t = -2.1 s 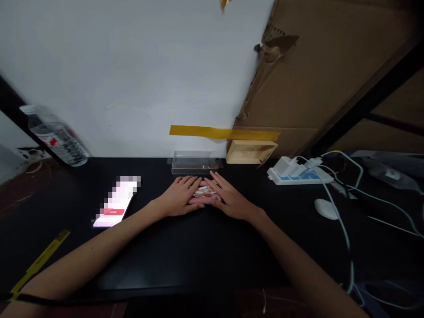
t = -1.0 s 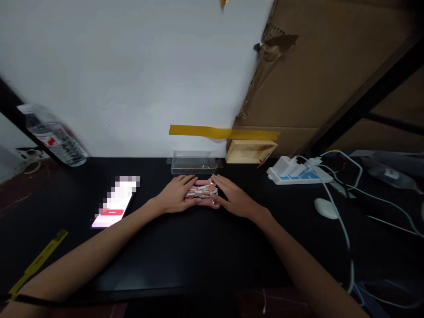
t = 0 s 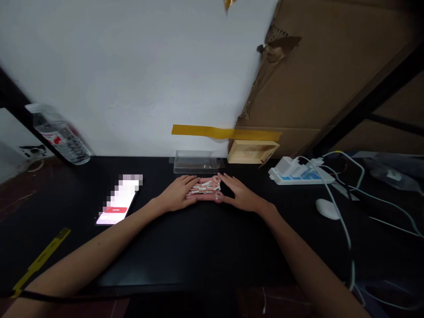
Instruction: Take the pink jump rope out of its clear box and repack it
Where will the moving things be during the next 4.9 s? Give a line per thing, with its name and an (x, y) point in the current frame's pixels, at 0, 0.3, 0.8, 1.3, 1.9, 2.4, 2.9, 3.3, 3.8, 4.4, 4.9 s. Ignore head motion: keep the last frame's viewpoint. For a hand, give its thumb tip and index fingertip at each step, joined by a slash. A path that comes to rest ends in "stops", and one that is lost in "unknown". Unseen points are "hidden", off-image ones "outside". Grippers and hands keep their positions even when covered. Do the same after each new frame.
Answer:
pink and white jump rope: (205, 189) (205, 189) (205, 189) (205, 189) (206, 190) (204, 191) (218, 189) (223, 186) (227, 185) (226, 188) (220, 185)
clear plastic box: (196, 162) (196, 162) (196, 162) (196, 162) (196, 162) (196, 162) (194, 163) (186, 169) (181, 175) (191, 185) (193, 185)
left hand: (199, 198)/(200, 180) (199, 198)/(200, 179) (198, 197)/(201, 179) (199, 199)/(202, 179) (202, 202)/(203, 178) (191, 177)/(190, 164) (198, 188)/(196, 171) (192, 182)/(192, 170) (191, 179)/(186, 169) (199, 195)/(200, 175) (201, 195)/(200, 175)
right hand: (218, 197)/(217, 174) (215, 198)/(214, 174) (214, 198)/(212, 175) (211, 201)/(212, 174) (211, 204)/(209, 176) (213, 202)/(205, 182) (222, 203)/(218, 177) (229, 198)/(222, 177) (232, 198)/(228, 175) (231, 198)/(227, 175) (222, 192)/(221, 173)

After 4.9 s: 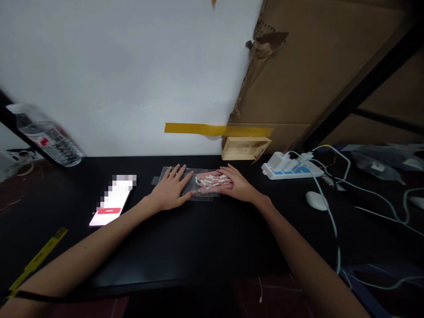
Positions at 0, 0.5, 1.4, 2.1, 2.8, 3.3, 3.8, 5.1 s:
pink and white jump rope: (214, 182) (210, 181) (206, 180) (205, 180) (200, 182) (196, 181) (191, 181) (187, 182)
right hand: (216, 189)/(215, 170) (217, 187)/(214, 171) (214, 186)/(213, 168) (222, 194)/(217, 168) (217, 193)/(214, 171) (211, 194)/(209, 173) (202, 194)/(200, 174) (210, 189)/(208, 176)

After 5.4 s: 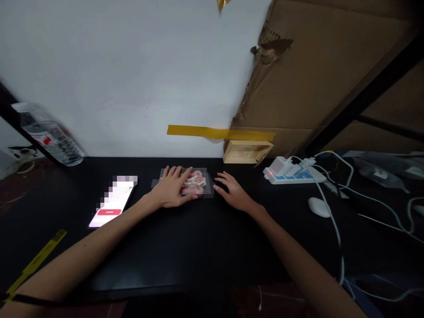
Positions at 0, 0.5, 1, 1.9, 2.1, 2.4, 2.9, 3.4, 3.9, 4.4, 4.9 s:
pink and white jump rope: (187, 183) (188, 181) (187, 182) (196, 188) (200, 186) stops
clear plastic box: (184, 183) (185, 182) (183, 183) (197, 189) (201, 186) stops
left hand: (197, 197)/(193, 169) (196, 195)/(193, 168) (197, 196)/(192, 172) (190, 183)/(190, 182) (185, 181)/(191, 174) (182, 183)/(184, 173) (185, 190)/(186, 176) stops
right hand: (214, 187)/(213, 180) (216, 181)/(214, 183) (204, 201)/(206, 178) (215, 189)/(213, 177) stops

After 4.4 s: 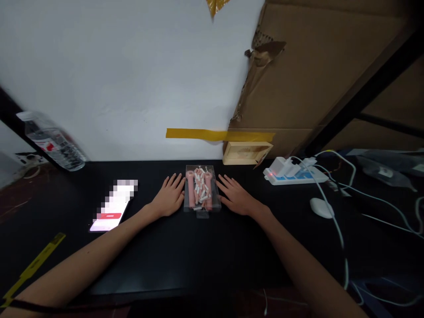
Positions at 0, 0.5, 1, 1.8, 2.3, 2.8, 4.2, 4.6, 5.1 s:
pink and white jump rope: (201, 188) (201, 188) (197, 191) (185, 186) (187, 186) (190, 186) (209, 187) (209, 187) (212, 187)
clear plastic box: (201, 189) (201, 189) (196, 192) (183, 186) (184, 187) (186, 187) (191, 187) (189, 187) (187, 187)
left hand: (182, 192)/(185, 179) (182, 192)/(185, 179) (187, 188)/(188, 178) (189, 191)/(189, 174) (187, 190)/(189, 175) (189, 191)/(190, 175) (192, 192)/(193, 175) (190, 192)/(192, 175) (192, 202)/(191, 174)
right hand: (217, 196)/(213, 180) (217, 194)/(213, 180) (214, 193)/(219, 171) (211, 205)/(208, 183) (210, 205)/(209, 181) (213, 202)/(211, 182) (224, 185)/(224, 185) (220, 200)/(216, 176) (218, 198)/(214, 179)

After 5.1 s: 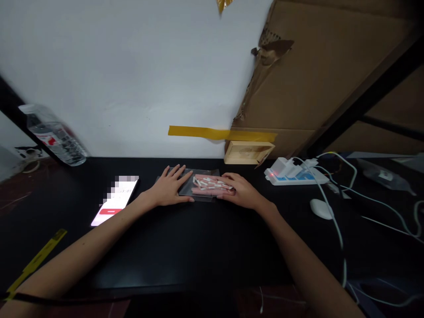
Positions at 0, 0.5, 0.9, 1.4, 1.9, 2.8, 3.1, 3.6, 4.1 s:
pink and white jump rope: (213, 185) (219, 182) (219, 181) (230, 177) (217, 191) (205, 189) stops
clear plastic box: (189, 185) (188, 183) (186, 179) (181, 168) (191, 164) (197, 163) stops
left hand: (193, 200)/(192, 172) (188, 199)/(190, 175) (188, 192)/(190, 173) (180, 176)/(178, 172) (187, 180)/(187, 167) (198, 199)/(198, 181) stops
right hand: (220, 196)/(215, 178) (222, 196)/(220, 175) (219, 193)/(217, 173) (229, 187)/(227, 170) (222, 202)/(214, 183) (209, 204)/(207, 177) (206, 203)/(204, 177) (208, 205)/(208, 176) (211, 206)/(213, 177)

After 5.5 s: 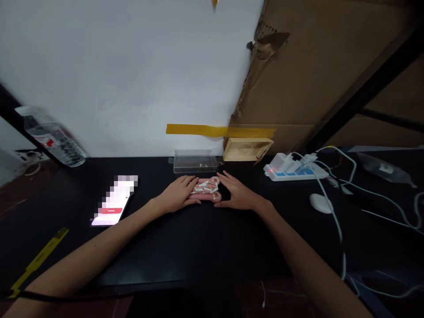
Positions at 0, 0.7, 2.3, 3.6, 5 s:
pink and white jump rope: (204, 189) (201, 179) (198, 189) (197, 191) (199, 193)
left hand: (202, 202)/(201, 181) (203, 192)/(200, 174) (196, 189)/(214, 192) (197, 189)/(214, 192) (198, 191)/(219, 192)
right hand: (216, 207)/(213, 176) (217, 188)/(213, 169) (200, 168)/(187, 167) (205, 153)/(186, 167) unknown

